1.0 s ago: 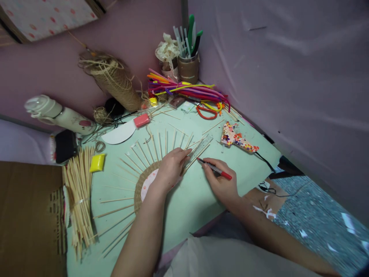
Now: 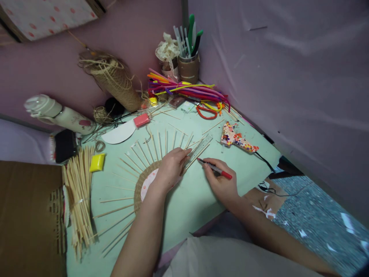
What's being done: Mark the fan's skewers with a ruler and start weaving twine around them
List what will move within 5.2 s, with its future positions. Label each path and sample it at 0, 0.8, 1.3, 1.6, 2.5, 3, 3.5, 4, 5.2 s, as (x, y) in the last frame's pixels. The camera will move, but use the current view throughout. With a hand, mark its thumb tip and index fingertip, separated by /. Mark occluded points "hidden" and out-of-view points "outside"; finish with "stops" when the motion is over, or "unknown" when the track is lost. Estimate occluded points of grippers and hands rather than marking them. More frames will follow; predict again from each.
red pen: (216, 168) (217, 173) (170, 191) (167, 189) (148, 145) (148, 143) (148, 145) stops
clear plastic ruler: (199, 148) (185, 140) (103, 188) (122, 175) (134, 154) (134, 154) (132, 152) (134, 152) (136, 152)
semicircular fan with skewers: (150, 181) (150, 181) (156, 184) (156, 183) (157, 177) stops
left hand: (188, 156)/(194, 151) (176, 153)/(180, 145) (110, 195)/(109, 186) (118, 182)/(116, 174) (134, 161)/(130, 154) (135, 160)/(131, 154) (135, 160)/(132, 154) (136, 160)/(133, 154) (136, 159)/(135, 154)
right hand: (206, 164)/(204, 161) (205, 169)/(203, 166) (168, 202)/(154, 191) (164, 199)/(154, 188) (138, 147)/(138, 148) (139, 147)/(142, 148) (141, 148)/(141, 148) stops

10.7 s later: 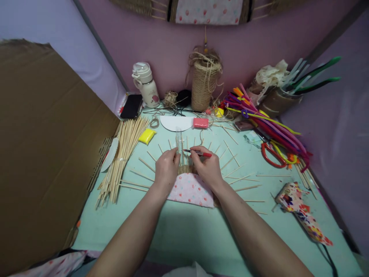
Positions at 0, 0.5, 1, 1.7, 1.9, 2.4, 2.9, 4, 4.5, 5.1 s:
red pen: (198, 152) (198, 153) (198, 153) (197, 153) (197, 153) (197, 153) (198, 153) (199, 152) (197, 156) (193, 159)
clear plastic ruler: (180, 146) (180, 146) (180, 146) (180, 146) (180, 146) (180, 146) (180, 146) (179, 145) (172, 148) (174, 148)
left hand: (179, 154)/(178, 148) (178, 155)/(178, 149) (179, 155)/(179, 148) (178, 155)/(178, 148) (178, 155)/(178, 148) (178, 155)/(178, 148) (178, 155)/(179, 148) (177, 154)/(176, 147) (171, 154)/(170, 148) (173, 156)/(173, 149)
right hand: (193, 151)/(189, 151) (194, 151)/(190, 150) (193, 151)/(189, 151) (193, 151)/(189, 151) (192, 151)/(188, 151) (193, 152)/(188, 152) (193, 152)/(189, 152) (193, 151)/(190, 152) (191, 154)/(186, 149) (186, 158)/(181, 152)

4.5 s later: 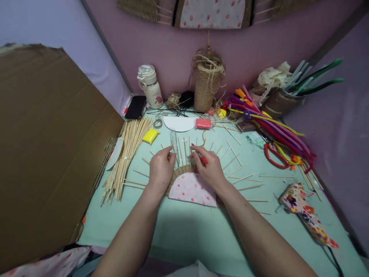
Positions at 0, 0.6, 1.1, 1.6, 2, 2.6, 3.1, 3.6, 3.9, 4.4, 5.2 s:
red pen: (199, 155) (196, 158) (196, 158) (197, 145) (196, 149) stops
right hand: (194, 153)/(189, 148) (189, 157)/(184, 151) (187, 157)/(184, 153) (193, 146)/(187, 144) stops

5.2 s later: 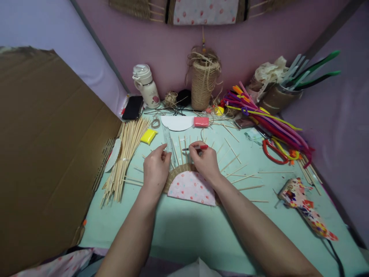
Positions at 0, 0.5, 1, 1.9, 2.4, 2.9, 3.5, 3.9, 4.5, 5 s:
red pen: (195, 148) (191, 150) (188, 166) (193, 155) (194, 151) (194, 147) stops
clear plastic ruler: (168, 145) (171, 147) (172, 147) (173, 147) (173, 145) stops
right hand: (191, 147)/(189, 150) (186, 150)/(184, 152) (184, 168)/(176, 159) (188, 152)/(184, 149) (187, 151)/(184, 150) (188, 145)/(184, 144) (187, 148)/(184, 150) (189, 147)/(189, 147) (188, 146)/(186, 148) (188, 147)/(185, 148)

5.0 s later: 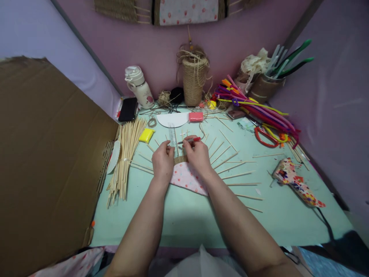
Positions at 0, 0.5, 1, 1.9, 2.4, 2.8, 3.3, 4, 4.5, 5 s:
red pen: (190, 141) (189, 141) (189, 141) (190, 142) (187, 143) (183, 144) stops
clear plastic ruler: (173, 139) (173, 139) (173, 139) (169, 139) (165, 143) stops
left hand: (172, 147)/(171, 141) (173, 147)/(171, 141) (172, 148)/(171, 141) (167, 146)/(165, 139) (163, 150)/(162, 142) (165, 151)/(164, 143) stops
right hand: (185, 140)/(183, 142) (185, 140)/(182, 142) (185, 141)/(182, 144) (185, 141)/(183, 143) (182, 143)/(181, 144) (178, 144)/(177, 145) stops

